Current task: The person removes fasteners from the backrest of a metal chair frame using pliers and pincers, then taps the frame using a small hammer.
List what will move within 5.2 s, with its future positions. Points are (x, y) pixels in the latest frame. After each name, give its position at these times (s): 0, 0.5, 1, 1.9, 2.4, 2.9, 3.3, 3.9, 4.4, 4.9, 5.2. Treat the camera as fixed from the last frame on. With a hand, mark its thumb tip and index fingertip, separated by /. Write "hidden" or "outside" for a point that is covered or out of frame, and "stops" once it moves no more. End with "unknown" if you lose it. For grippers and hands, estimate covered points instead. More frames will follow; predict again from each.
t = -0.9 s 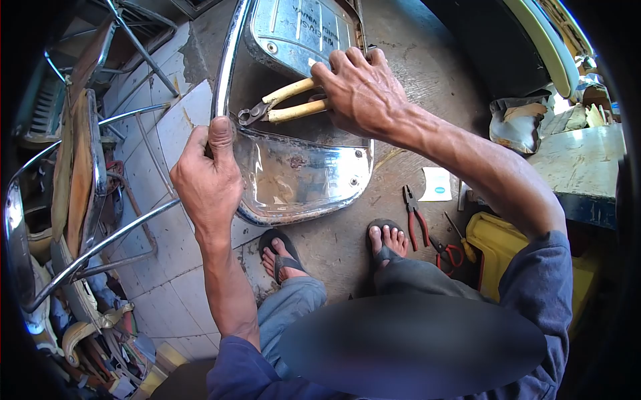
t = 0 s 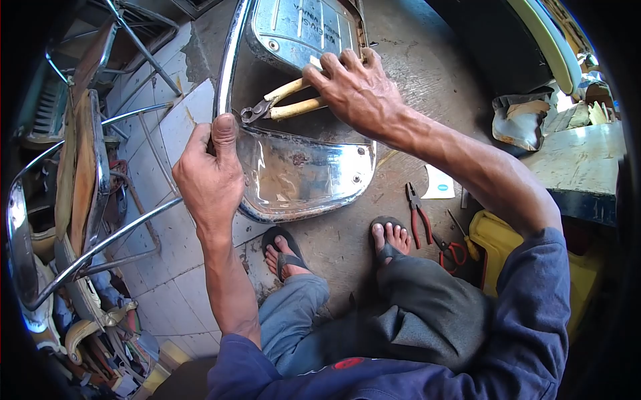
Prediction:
chrome folding chair frame: (298, 103) (299, 103) (297, 103) (314, 116) (317, 113) (336, 102) (336, 102) (336, 102) (336, 102) (332, 100) (330, 100)
yellow-handled pincers: (290, 101) (291, 101) (307, 109) (437, 191) (428, 201) (376, 180) (370, 166) (362, 169) (365, 172) (366, 171) (358, 164)
left hand: (232, 112)/(224, 149) (234, 113)/(224, 150) (221, 125)/(218, 147) (245, 163)/(237, 170) (344, 167)/(333, 152) (389, 185)/(386, 182) (372, 174)/(366, 166) (349, 191)/(359, 157) (352, 198)/(361, 163) (357, 195)/(362, 168) (359, 193)/(359, 168)
right hand: (323, 87)/(315, 71) (317, 87)/(321, 76) (329, 94)/(331, 87) (432, 209)/(432, 212) (422, 214)/(424, 215) (378, 228)/(377, 193) (383, 196)/(378, 189) (411, 201)/(408, 192) (414, 201)/(411, 192) (393, 176)/(403, 160) (388, 171)/(394, 160)

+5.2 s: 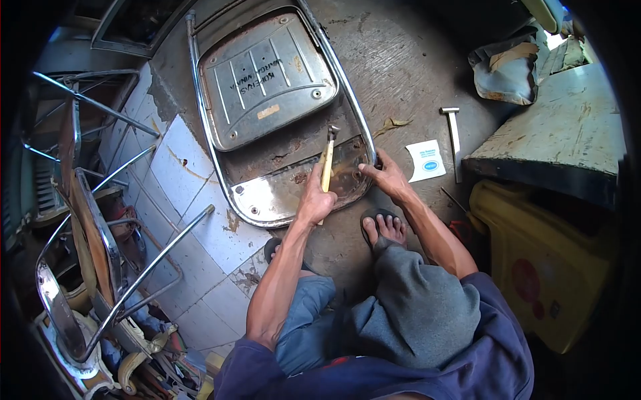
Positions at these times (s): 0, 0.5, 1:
yellow-handled pincers: (327, 168) (335, 162) (316, 160)
right hand: (361, 167)/(370, 150) (362, 154)/(356, 148) (359, 162)/(357, 146)

